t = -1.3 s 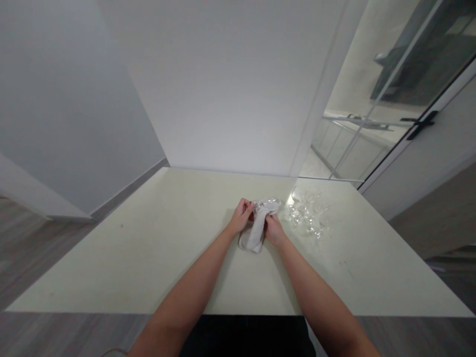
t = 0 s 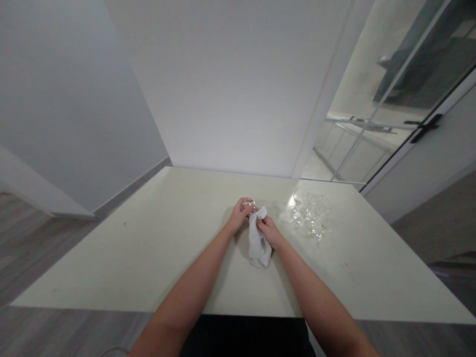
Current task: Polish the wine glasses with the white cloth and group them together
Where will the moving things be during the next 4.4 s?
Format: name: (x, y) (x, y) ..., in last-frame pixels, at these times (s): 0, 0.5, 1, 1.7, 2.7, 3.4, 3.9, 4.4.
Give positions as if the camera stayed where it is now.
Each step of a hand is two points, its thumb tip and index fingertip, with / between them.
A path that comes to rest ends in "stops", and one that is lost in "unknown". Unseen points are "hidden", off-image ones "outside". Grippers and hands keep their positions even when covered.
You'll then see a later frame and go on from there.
white cloth: (259, 239) (259, 238) (259, 238) (258, 238) (260, 232) (255, 234) (256, 238) (251, 231)
clear wine glass: (251, 210) (251, 210) (251, 210) (251, 209) (242, 203) (242, 201) (235, 195) (314, 224)
left hand: (254, 207)/(253, 202) (250, 204)/(251, 199) (251, 204)/(250, 199) (254, 205)/(252, 199) (244, 197)/(239, 194) (252, 206)/(239, 190) (247, 197)/(227, 183) (322, 239)/(317, 214)
right hand: (253, 219)/(250, 217) (255, 218)/(251, 216) (255, 218)/(252, 216) (254, 218)/(254, 213) (268, 210)/(267, 209) (258, 217)/(256, 215) (256, 218)/(252, 214) (252, 222)/(248, 218)

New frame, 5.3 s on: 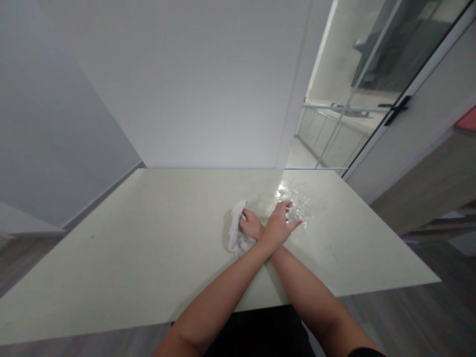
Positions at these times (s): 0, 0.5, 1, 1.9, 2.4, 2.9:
white cloth: (237, 229) (237, 230) (240, 233) (244, 238) stops
left hand: (302, 222)/(293, 205) (300, 219)/(291, 214) (266, 205)/(261, 200) (253, 206)/(252, 204) stops

